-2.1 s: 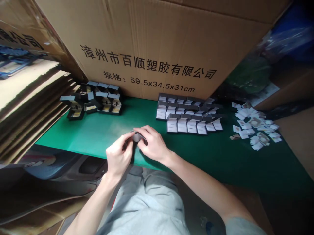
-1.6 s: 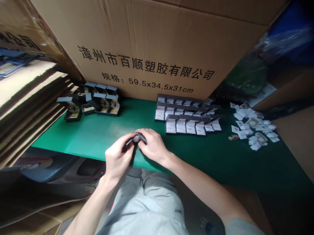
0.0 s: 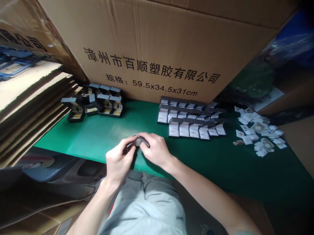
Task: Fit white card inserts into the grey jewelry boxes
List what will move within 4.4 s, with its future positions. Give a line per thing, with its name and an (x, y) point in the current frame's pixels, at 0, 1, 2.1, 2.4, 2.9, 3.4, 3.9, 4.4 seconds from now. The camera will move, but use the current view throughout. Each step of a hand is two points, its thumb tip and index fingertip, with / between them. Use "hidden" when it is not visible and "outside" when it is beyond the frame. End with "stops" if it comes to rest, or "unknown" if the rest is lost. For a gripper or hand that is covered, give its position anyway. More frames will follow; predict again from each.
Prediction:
left hand: (133, 144)/(136, 139) (132, 145)/(134, 140) (135, 144)/(133, 136) (135, 145)/(131, 134) (136, 146)/(129, 131) (137, 144)/(130, 128) (137, 143)/(131, 127) (136, 142)/(132, 128)
right hand: (142, 142)/(135, 137) (142, 143)/(137, 140) (146, 138)/(138, 128) (145, 135)/(141, 123) unknown

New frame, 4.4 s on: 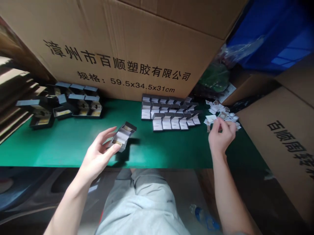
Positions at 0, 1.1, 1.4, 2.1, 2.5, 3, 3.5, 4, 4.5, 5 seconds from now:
grey hinged jewelry box: (123, 136) (118, 134) (120, 135) (120, 136) (122, 138) (121, 137) (123, 139) (124, 140) (125, 142) (126, 143)
flat white card insert: (211, 119) (124, 128) (121, 131) (121, 133) (123, 133) (123, 132) (123, 132) (127, 133) (128, 136) (129, 136)
left hand: (121, 141)/(115, 128) (122, 142)/(111, 126) (125, 144)/(112, 125) (126, 146)/(115, 128) (127, 149)/(117, 131) (127, 146)/(117, 130) (128, 150)/(117, 131) (126, 152)/(120, 133) (127, 154)/(121, 134) (129, 154)/(123, 135)
right hand: (216, 122)/(213, 119) (131, 131)/(128, 131) (128, 133)/(124, 134) (126, 135)/(122, 136) (129, 133)/(127, 136) (126, 133)/(125, 136) (128, 132)/(128, 135) (125, 134)/(125, 128) (124, 135)/(123, 129) (125, 134)/(122, 129)

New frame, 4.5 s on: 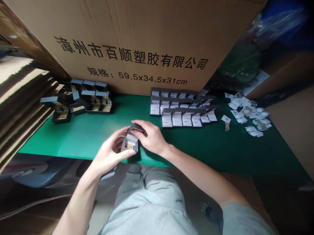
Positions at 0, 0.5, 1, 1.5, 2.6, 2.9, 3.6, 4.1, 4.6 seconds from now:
white padded slotted insert: hidden hidden hidden hidden hidden hidden (228, 139) (158, 140) (146, 145)
left hand: (134, 150)/(129, 129) (136, 150)/(131, 130) (136, 149)/(130, 130) (135, 146)/(130, 129) (134, 140)/(128, 126) (132, 140)/(127, 125) (133, 142)/(127, 124) stops
right hand: (132, 131)/(130, 124) (133, 130)/(130, 125) (133, 130)/(130, 122) (132, 130)/(130, 121) (162, 120)/(159, 111) (238, 121)/(237, 114) (225, 143)/(229, 137) (156, 155)/(164, 136) (153, 150)/(149, 145)

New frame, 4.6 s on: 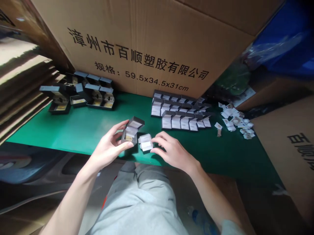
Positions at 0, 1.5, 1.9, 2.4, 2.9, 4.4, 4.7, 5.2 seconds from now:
grey hinged jewelry box: (132, 131) (129, 127) (130, 130) (133, 131) (132, 132) (132, 137) (135, 141) (135, 143)
white padded slotted insert: (146, 143) (137, 131) (132, 133) (133, 135) (130, 135) (135, 140) (139, 144) (138, 145)
left hand: (135, 141)/(129, 122) (133, 139)/(124, 119) (133, 138)/(128, 121) (132, 139)/(131, 123) (130, 138)/(131, 123) (132, 139)/(126, 123) (134, 142)/(132, 129) (133, 144)/(133, 129)
right hand: (152, 148)/(149, 144) (141, 136)/(138, 133) (137, 137)/(136, 136) (136, 140)/(130, 133) (132, 140)/(126, 132) (136, 135)/(136, 138) (134, 138)/(135, 131) (134, 139)/(132, 132)

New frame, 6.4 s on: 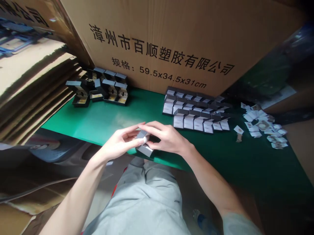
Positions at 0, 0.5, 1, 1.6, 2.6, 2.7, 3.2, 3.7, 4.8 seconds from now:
grey hinged jewelry box: (144, 143) (144, 146) (143, 146) (143, 148) (138, 128) (138, 128) (142, 129) (140, 128) (140, 127)
white padded slotted insert: (147, 141) (146, 142) (145, 141) (145, 143) (143, 134) (143, 135) (140, 137) (138, 132) hidden
left hand: (144, 140)/(145, 125) (143, 145)/(147, 128) (142, 145)/(145, 125) (142, 147)/(146, 130) (142, 133)/(141, 129) (142, 133)/(141, 129) (136, 132)/(139, 125) (142, 138)/(134, 123) (140, 136)/(132, 122)
right hand: (149, 139)/(138, 129) (148, 140)/(141, 133) (147, 142)/(140, 131) (145, 143)/(140, 135) (148, 127)/(147, 126) (148, 128)/(146, 127) (143, 133)/(141, 130) (138, 133)/(138, 129) (141, 132)/(138, 130)

